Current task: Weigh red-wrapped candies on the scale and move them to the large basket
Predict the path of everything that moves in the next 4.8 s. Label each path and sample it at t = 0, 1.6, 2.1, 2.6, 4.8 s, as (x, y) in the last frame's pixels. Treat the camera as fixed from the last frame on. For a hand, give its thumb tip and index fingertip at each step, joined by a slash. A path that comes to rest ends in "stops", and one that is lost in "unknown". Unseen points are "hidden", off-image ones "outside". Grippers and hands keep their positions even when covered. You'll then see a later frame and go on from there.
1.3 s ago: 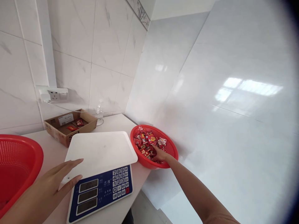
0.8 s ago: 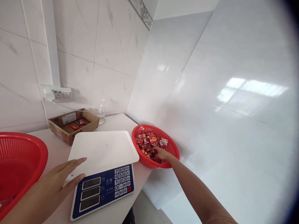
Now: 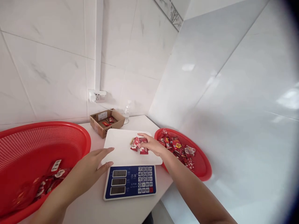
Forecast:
red candy packet with white dots: (135, 145) (124, 148) stops
red candy packet with white label: (141, 141) (135, 146) stops

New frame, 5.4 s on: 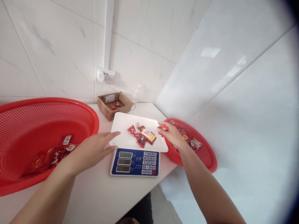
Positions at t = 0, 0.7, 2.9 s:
right hand: (157, 129)/(157, 124) (173, 143)/(174, 137) unknown

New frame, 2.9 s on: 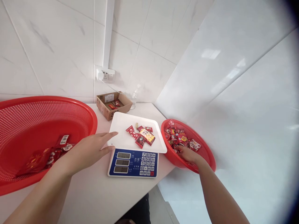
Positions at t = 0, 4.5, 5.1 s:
left hand: (113, 144)/(117, 133) (104, 152)/(104, 143) (141, 140)/(143, 132)

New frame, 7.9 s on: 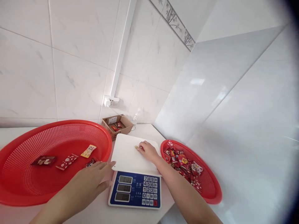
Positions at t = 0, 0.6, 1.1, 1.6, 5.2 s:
small beige candy: (137, 147) (155, 167) (150, 156) (145, 150) hidden
right hand: (138, 148)/(139, 149) (157, 166)/(159, 171) (151, 158)/(152, 159) (146, 151)/(146, 151) (173, 170)/(170, 171)

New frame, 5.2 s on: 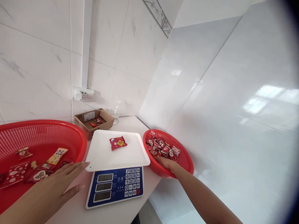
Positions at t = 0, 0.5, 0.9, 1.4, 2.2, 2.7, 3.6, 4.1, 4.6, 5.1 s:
red candy packet with white circle: hidden (151, 136) (130, 149) (128, 154) hidden hidden hidden hidden hidden (131, 147)
orange-red candy packet: hidden (156, 140) (133, 142) (132, 143) (118, 155) (126, 154) (125, 155) (121, 158) (125, 157) (125, 157)
right hand: (155, 157)/(152, 159) (154, 142)/(151, 137) (133, 146)/(130, 139) (132, 148)/(130, 140) (126, 155)/(121, 151) (133, 158)/(128, 153) (135, 150)/(131, 147) (126, 156)/(120, 156) (132, 150)/(128, 146) (136, 146)/(132, 143)

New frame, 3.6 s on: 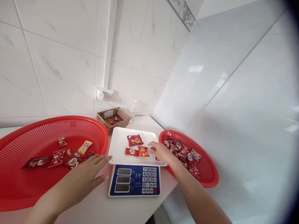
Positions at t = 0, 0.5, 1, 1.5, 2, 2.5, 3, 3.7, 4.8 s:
orange-red candy packet: (143, 152) (142, 154) (146, 154) (146, 154) (146, 154) (146, 154) (146, 154) (148, 153) (156, 155)
red and black candy packet: hidden hidden hidden hidden (136, 209) (131, 210) (128, 206) (107, 166) hidden
left hand: (104, 174)/(112, 158) (105, 174)/(112, 158) (104, 174)/(111, 157) (104, 174)/(112, 158) outside/(151, 181) (130, 219)/(135, 211) (125, 214)/(131, 208) (110, 171)/(113, 161) (115, 166)/(116, 146)
right hand: (151, 149)/(148, 145) (144, 154)/(137, 153) (150, 148)/(145, 144) (154, 145)/(149, 142) (145, 214)/(144, 200) (140, 215)/(134, 207) (132, 207)/(127, 207) (150, 156)/(147, 147) (153, 154)/(150, 151)

